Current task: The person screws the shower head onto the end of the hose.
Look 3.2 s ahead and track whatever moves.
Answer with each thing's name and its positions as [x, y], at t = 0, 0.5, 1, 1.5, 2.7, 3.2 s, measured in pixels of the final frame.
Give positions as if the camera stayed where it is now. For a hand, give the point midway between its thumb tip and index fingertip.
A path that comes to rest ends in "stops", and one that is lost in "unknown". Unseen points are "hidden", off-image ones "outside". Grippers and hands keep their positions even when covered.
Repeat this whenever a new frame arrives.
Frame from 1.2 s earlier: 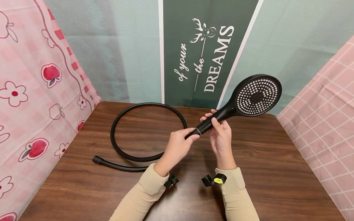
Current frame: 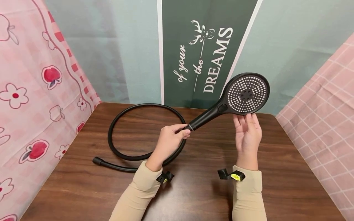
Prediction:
black handheld shower head: [232, 102] [234, 103] [238, 97] [236, 102] [224, 122] [223, 125]
left hand: [194, 129] [194, 130] [199, 125] [204, 124] [201, 136] [201, 139]
right hand: [254, 108] [278, 101] [282, 92] [274, 96] [254, 121] [251, 126]

